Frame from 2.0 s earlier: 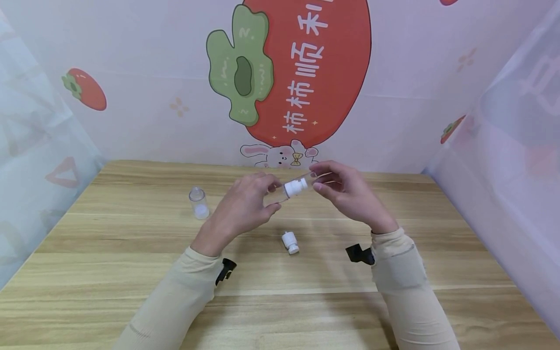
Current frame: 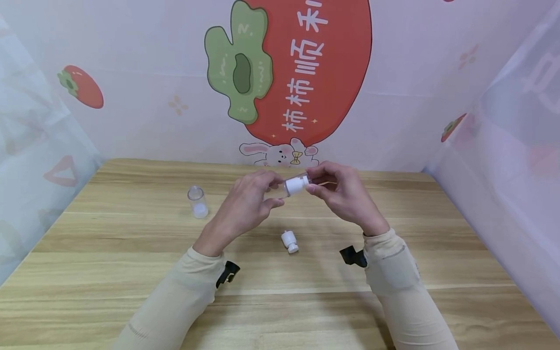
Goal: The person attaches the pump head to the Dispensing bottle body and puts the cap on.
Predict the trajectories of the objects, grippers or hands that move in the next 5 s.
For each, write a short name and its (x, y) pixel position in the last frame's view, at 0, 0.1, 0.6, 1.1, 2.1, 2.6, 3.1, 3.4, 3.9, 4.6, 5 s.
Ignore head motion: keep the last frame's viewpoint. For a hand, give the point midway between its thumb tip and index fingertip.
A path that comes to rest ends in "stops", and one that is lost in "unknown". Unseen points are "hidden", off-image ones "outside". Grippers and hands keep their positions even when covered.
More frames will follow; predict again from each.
clear bottle with white pump: (284, 190) (285, 189) (284, 189) (276, 186) (253, 185) (249, 191) stops
clear plastic cap: (303, 182) (302, 182) (300, 181) (291, 178) (258, 171) (252, 175) (247, 176) stops
left hand: (280, 195) (280, 195) (279, 196) (271, 191) (252, 186) (247, 188) (244, 189) (242, 189) (242, 186) (237, 177) (218, 174)
right hand: (302, 184) (302, 185) (300, 182) (302, 179) (295, 199) (291, 207) (287, 214) (284, 219) (283, 224) (282, 228) (281, 233)

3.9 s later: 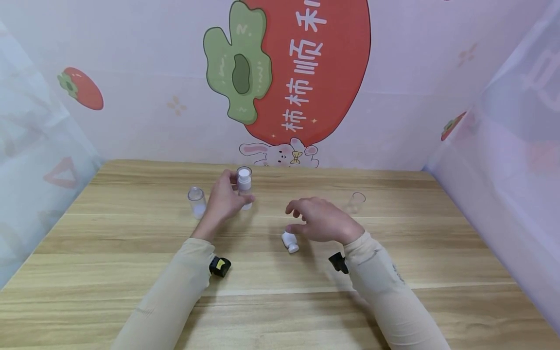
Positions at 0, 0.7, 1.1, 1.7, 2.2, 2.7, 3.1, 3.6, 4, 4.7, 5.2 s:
clear bottle body: (198, 202) (198, 202) (198, 202) (198, 202) (202, 205) (202, 194) (204, 180) (210, 165) (220, 163) (234, 166) (244, 169)
left hand: (242, 187) (237, 177) (218, 175) (200, 193) (197, 204) (197, 191) (198, 175) (209, 162) (216, 159) (234, 164) (241, 167)
right hand: (283, 224) (282, 228) (281, 233) (281, 235) (282, 237) (284, 242) (284, 242) (286, 246) stops

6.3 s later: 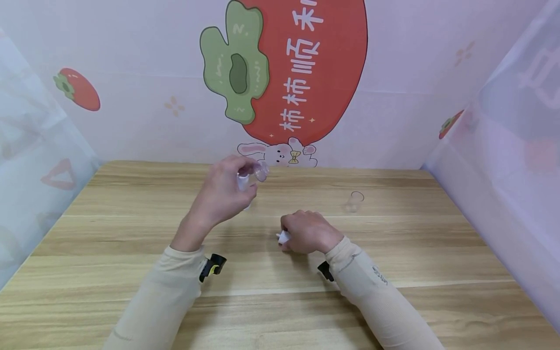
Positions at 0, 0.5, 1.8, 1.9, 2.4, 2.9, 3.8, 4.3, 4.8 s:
clear bottle body: (253, 175) (258, 179) (263, 187) (264, 188) (266, 190) (268, 193) (272, 197) stops
white pump head: (284, 237) (285, 231) (301, 201) (302, 199) (304, 187) (305, 183) (300, 183) (297, 185) (294, 188)
left hand: (252, 178) (257, 179) (263, 189) (264, 190) (267, 192) (265, 195) (267, 199) (270, 200) (273, 202)
right hand: (279, 244) (278, 236) (293, 207) (294, 204) (297, 192) (297, 187) (294, 187) (290, 190) (288, 191)

